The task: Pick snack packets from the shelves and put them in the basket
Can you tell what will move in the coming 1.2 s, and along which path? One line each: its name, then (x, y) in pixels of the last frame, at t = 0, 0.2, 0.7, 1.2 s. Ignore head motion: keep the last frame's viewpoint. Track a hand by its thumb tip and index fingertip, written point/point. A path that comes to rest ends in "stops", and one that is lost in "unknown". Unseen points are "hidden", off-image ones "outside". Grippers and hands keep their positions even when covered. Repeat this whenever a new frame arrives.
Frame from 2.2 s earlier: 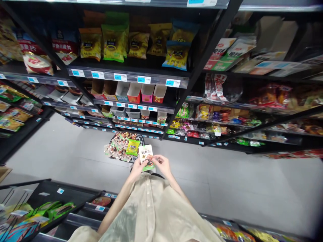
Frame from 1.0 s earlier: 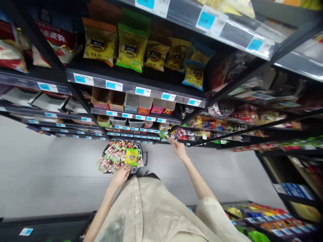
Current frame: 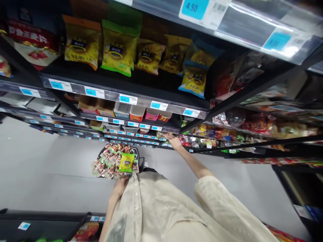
left hand: (128, 180)/(131, 179) (129, 178)/(131, 176) (125, 184)/(127, 181) (123, 186)/(126, 183)
right hand: (171, 140)/(165, 134) (168, 137)/(164, 133) stops

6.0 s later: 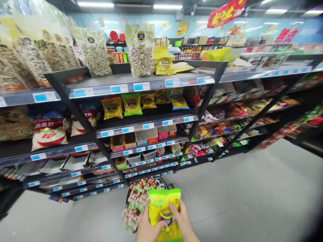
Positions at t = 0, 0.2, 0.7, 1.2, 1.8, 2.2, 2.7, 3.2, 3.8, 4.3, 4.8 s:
yellow snack bag with green edges: (165, 214) (167, 212) (198, 193) (211, 195) (209, 180) (210, 200) (207, 188) (205, 195) (207, 199) (210, 195) (205, 193)
left hand: (158, 220)/(148, 200) (165, 219)/(154, 197) (200, 207)/(182, 185) (216, 209)/(195, 195) (202, 189)/(192, 183) (199, 192)/(191, 187) (212, 195)/(198, 188) (196, 193)/(190, 187) (205, 200)/(193, 194) (232, 221)/(203, 199) (222, 217)/(196, 195)

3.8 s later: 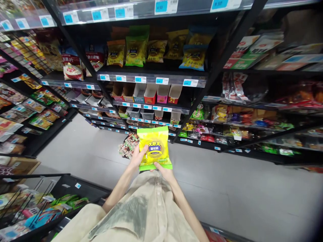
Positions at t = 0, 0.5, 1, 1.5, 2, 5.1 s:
yellow snack bag with green edges: (154, 149) (159, 147) (157, 145) (159, 143) (163, 142) (152, 143)
left hand: (148, 145)/(148, 142) (159, 165)/(153, 148) (155, 161)/(150, 144) (157, 159)/(150, 140) (157, 151)/(152, 137) unknown
right hand: (154, 162)/(153, 161) (158, 160)/(156, 171) (155, 160)/(154, 168) (157, 157)/(158, 152) (160, 154)/(160, 148) (155, 160)/(146, 154)

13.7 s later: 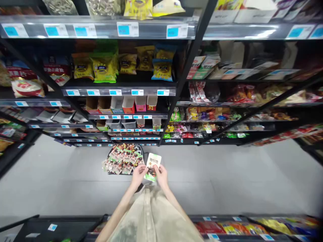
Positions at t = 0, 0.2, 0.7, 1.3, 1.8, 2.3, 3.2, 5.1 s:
white and green snack packet: (152, 167) (155, 167) (152, 172) (149, 177) (150, 176) (150, 176) (151, 178) (149, 183)
left hand: (149, 170)/(147, 168) (153, 172)/(150, 170) (148, 174)/(149, 176) (144, 176)/(147, 177) (145, 174)/(147, 176) (146, 175)/(147, 178) (146, 178)/(149, 176) (142, 176)/(147, 176)
right hand: (154, 167)/(153, 168) (159, 163)/(158, 169) (155, 169)/(156, 175) (152, 173)/(154, 181) (152, 171)/(155, 181) (153, 171)/(155, 180) (157, 173)/(155, 182) (152, 177)/(154, 186)

